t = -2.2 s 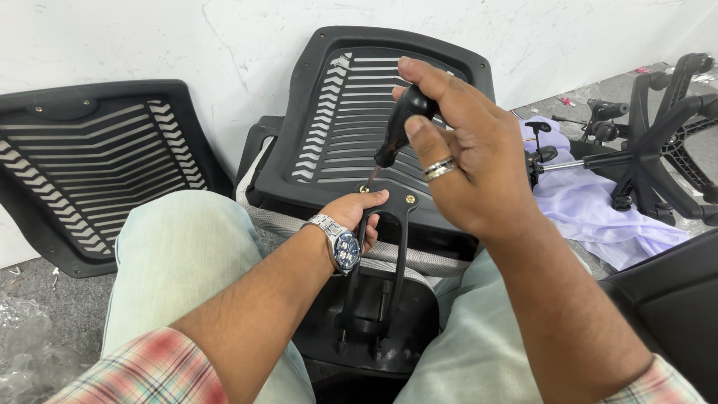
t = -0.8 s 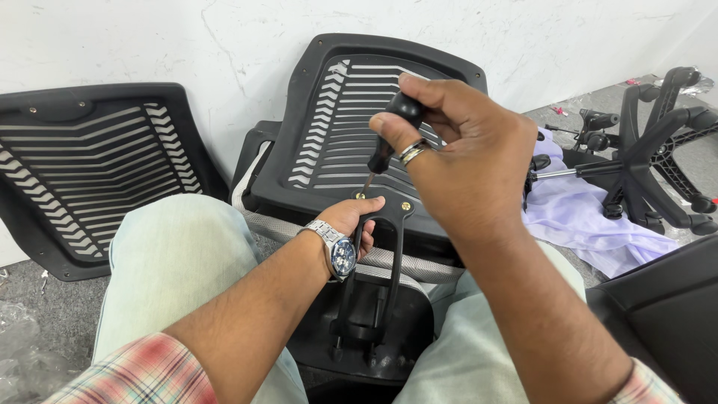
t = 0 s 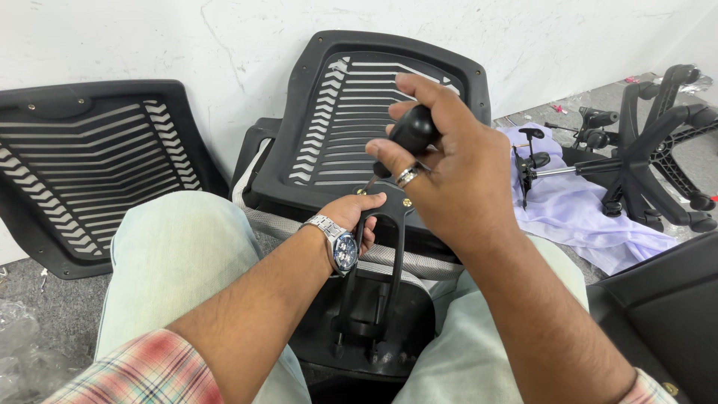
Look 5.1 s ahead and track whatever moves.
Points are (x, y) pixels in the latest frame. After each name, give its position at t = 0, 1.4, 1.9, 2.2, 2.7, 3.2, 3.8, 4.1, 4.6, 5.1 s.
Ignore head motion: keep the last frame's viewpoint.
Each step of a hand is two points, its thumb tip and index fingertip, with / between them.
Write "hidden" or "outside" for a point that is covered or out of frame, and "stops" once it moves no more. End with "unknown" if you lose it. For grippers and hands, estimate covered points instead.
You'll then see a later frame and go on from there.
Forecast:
black-handled screwdriver: (397, 150) (460, 167) (443, 166) (435, 162) (436, 155) (441, 148) (441, 155) (441, 158) (444, 143) (433, 147)
right hand: (374, 146)/(402, 83) (444, 151)/(482, 126) (450, 150)/(462, 99) (443, 155)/(450, 94) (420, 138)/(450, 96) (452, 128)/(459, 75) (439, 124)/(470, 105) (437, 139)/(457, 88) (452, 122)/(460, 77) (431, 111)/(459, 93)

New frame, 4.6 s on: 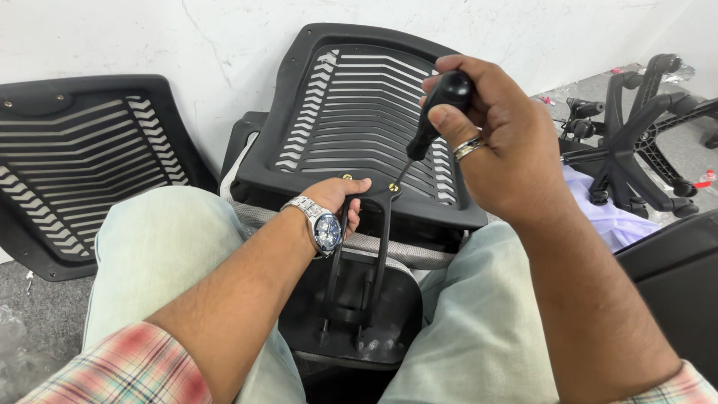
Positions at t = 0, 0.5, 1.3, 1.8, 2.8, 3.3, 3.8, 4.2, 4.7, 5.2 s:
black-handled screwdriver: (429, 132) (417, 136) (425, 132) (421, 135) (432, 134) (431, 134) (429, 138) (427, 139) (408, 143) (413, 139)
right hand: (435, 111)/(442, 66) (414, 100)/(442, 82) (427, 103)/(439, 68) (423, 109)/(435, 74) (431, 100)/(446, 63) (434, 113)/(440, 67) (429, 102)/(461, 82) (419, 118)/(436, 70) (405, 132)/(406, 87) (392, 109)/(434, 80)

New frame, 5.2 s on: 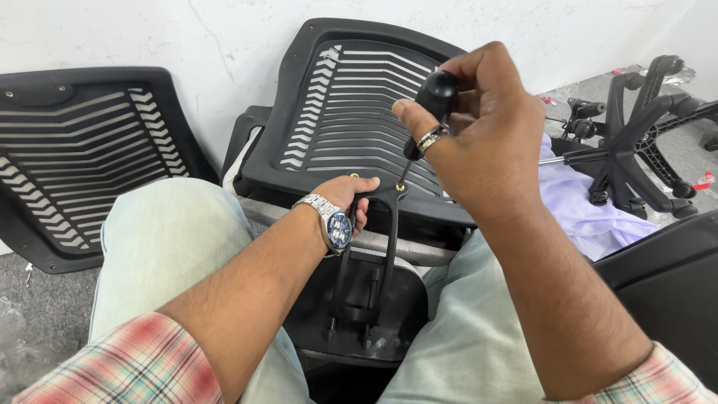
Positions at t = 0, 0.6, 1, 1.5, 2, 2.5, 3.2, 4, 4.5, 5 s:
black-handled screwdriver: (420, 135) (424, 131) (427, 129) (430, 130) (406, 119) (392, 129) (369, 133) (371, 131) (373, 127) (379, 125)
right hand: (398, 104)/(442, 74) (420, 110)/(428, 65) (416, 99)/(442, 70) (436, 110)/(446, 57) (413, 97)/(437, 56) (394, 115)/(420, 71) (348, 117)/(378, 70) (371, 118)/(380, 71) (361, 102)/(366, 57) (385, 108)/(390, 67)

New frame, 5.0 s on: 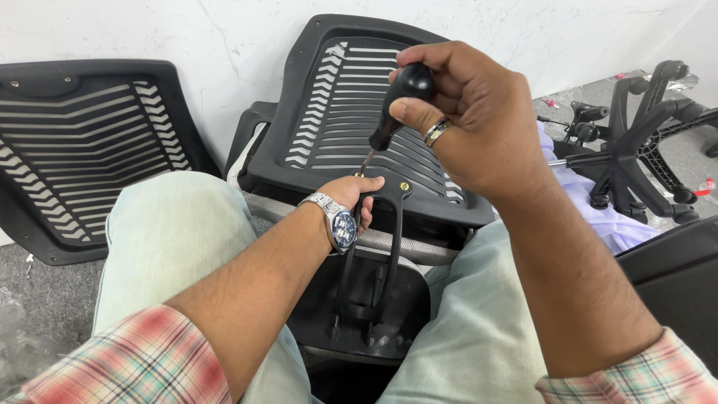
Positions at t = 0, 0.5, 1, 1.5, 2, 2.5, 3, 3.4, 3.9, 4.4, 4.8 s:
black-handled screwdriver: (389, 123) (401, 132) (394, 133) (397, 132) (393, 133) (395, 125) (383, 136) (369, 130) (386, 131) (399, 123) (397, 123)
right hand: (397, 107)/(403, 65) (394, 87)/(438, 75) (405, 116)/(400, 62) (387, 102)/(407, 36) (388, 114)/(405, 71) (403, 98)/(415, 45) (376, 129)/(403, 92) (352, 142)/(364, 88) (373, 122)/(394, 79) (399, 97)/(420, 50) (406, 100)/(415, 59)

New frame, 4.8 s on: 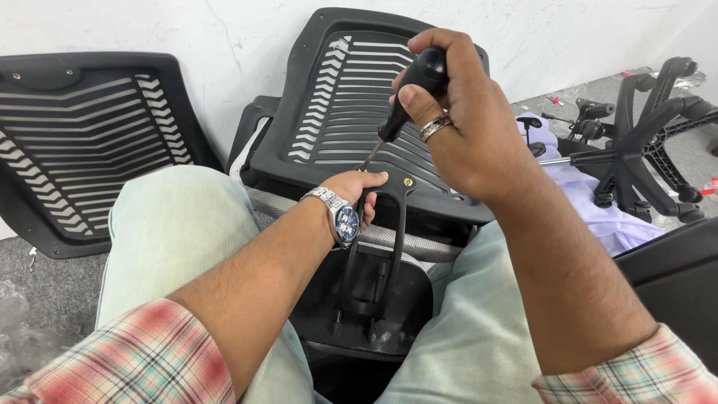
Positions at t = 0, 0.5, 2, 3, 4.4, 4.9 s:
black-handled screwdriver: (399, 114) (400, 119) (385, 120) (397, 119) (406, 120) (399, 121)
right hand: (409, 91)/(418, 49) (405, 98)/(416, 56) (372, 106)/(386, 73) (407, 97)/(406, 46) (395, 87)/(418, 66) (398, 108)/(403, 65)

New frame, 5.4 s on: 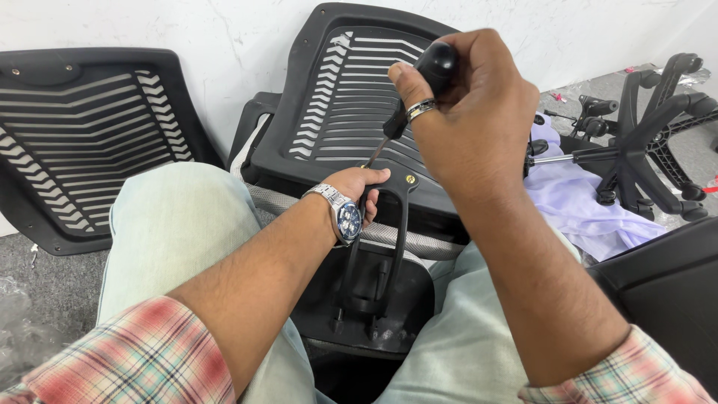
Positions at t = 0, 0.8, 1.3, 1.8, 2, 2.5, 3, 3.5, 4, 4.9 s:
black-handled screwdriver: (406, 112) (400, 117) (400, 118) (406, 114) (405, 116) (484, 111) (474, 130) (466, 134) (449, 128) (453, 124)
right hand: (399, 70)/(437, 64) (396, 96)/(408, 61) (393, 82)/(425, 62) (401, 67)/(438, 66) (399, 68)/(438, 63) (500, 81)/(536, 29) (500, 119)/(508, 40) (493, 134)/(478, 74) (469, 126)/(476, 76) (456, 94)/(492, 71)

